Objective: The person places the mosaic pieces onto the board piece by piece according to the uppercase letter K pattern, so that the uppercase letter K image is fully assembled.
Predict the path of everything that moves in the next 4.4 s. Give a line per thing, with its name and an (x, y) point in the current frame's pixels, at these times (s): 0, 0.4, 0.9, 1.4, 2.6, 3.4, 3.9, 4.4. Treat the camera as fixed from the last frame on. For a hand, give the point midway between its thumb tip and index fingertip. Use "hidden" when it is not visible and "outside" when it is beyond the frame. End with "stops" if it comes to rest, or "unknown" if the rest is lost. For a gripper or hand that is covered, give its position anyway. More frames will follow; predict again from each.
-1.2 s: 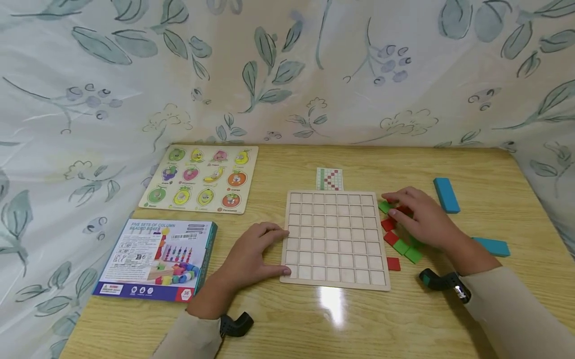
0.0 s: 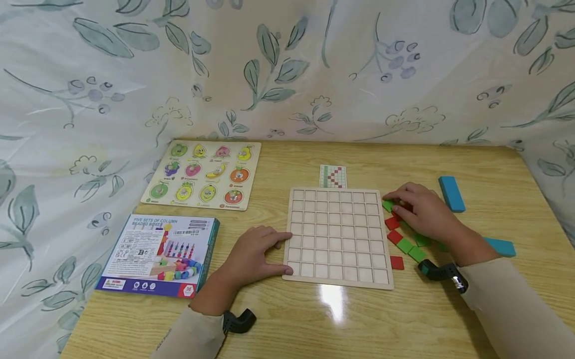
green square mosaic tile: (388, 206) (388, 207) (390, 207) (391, 204) (358, 193) (327, 191) (314, 190) (311, 194)
right hand: (391, 205) (392, 206) (395, 203) (398, 197) (363, 186) (333, 185) (320, 185) (315, 188)

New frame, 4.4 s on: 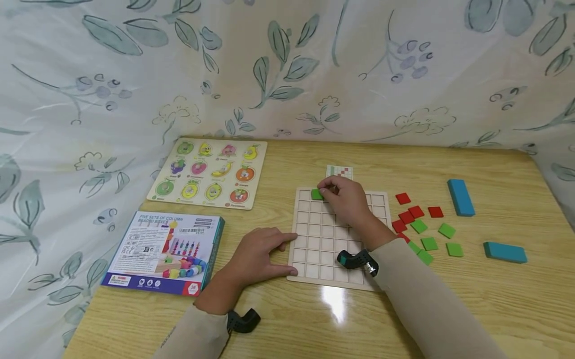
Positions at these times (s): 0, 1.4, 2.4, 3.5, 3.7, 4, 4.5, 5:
right hand: (321, 189) (318, 196) (321, 188) (350, 211) (358, 218) (375, 227) (404, 241) (429, 256)

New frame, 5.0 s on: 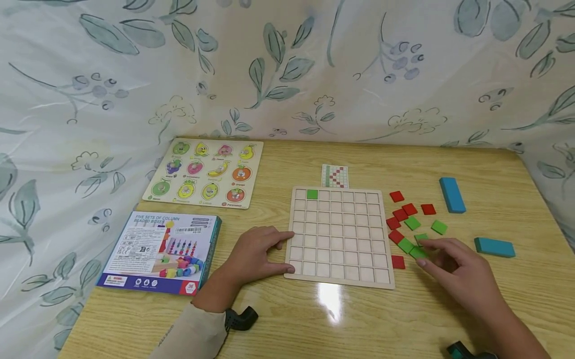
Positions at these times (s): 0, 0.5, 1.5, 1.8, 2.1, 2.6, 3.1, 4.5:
green square mosaic tile: (418, 253) (418, 254) (418, 258) (417, 260) (417, 260) (402, 256) (383, 243) (334, 211)
right hand: (422, 252) (424, 257) (423, 260) (422, 262) (422, 262) (406, 260) (387, 247) (339, 212)

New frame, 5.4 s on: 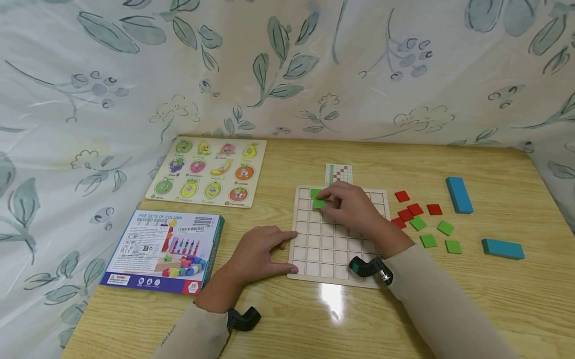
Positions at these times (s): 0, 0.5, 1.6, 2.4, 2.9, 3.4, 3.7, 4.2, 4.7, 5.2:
right hand: (321, 204) (318, 206) (319, 208) (326, 213) (341, 221) (358, 231) (372, 237) (401, 244) (414, 248) (415, 250)

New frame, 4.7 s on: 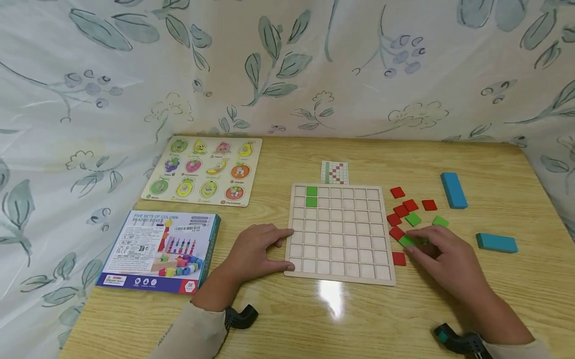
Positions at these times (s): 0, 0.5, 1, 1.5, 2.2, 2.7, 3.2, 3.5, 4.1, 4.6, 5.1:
green square mosaic tile: (406, 241) (407, 241) (407, 241) (407, 235) (388, 227) (370, 219) (346, 215) (332, 213) (316, 213) (311, 212) (311, 213)
right hand: (410, 244) (410, 246) (410, 245) (410, 239) (390, 230) (372, 222) (349, 216) (335, 215) (317, 213) (313, 214) (312, 214)

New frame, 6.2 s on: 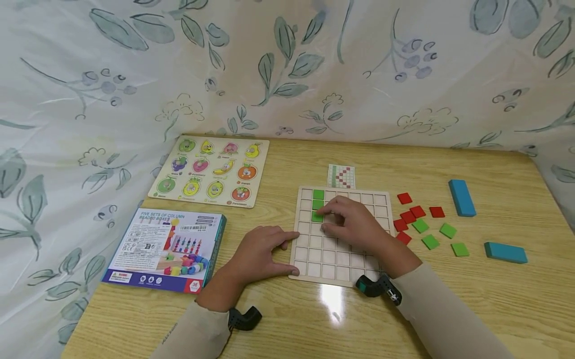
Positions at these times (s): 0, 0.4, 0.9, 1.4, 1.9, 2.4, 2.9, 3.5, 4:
right hand: (321, 222) (328, 224) (342, 232) (357, 237) (381, 243) (408, 249) (435, 247) stops

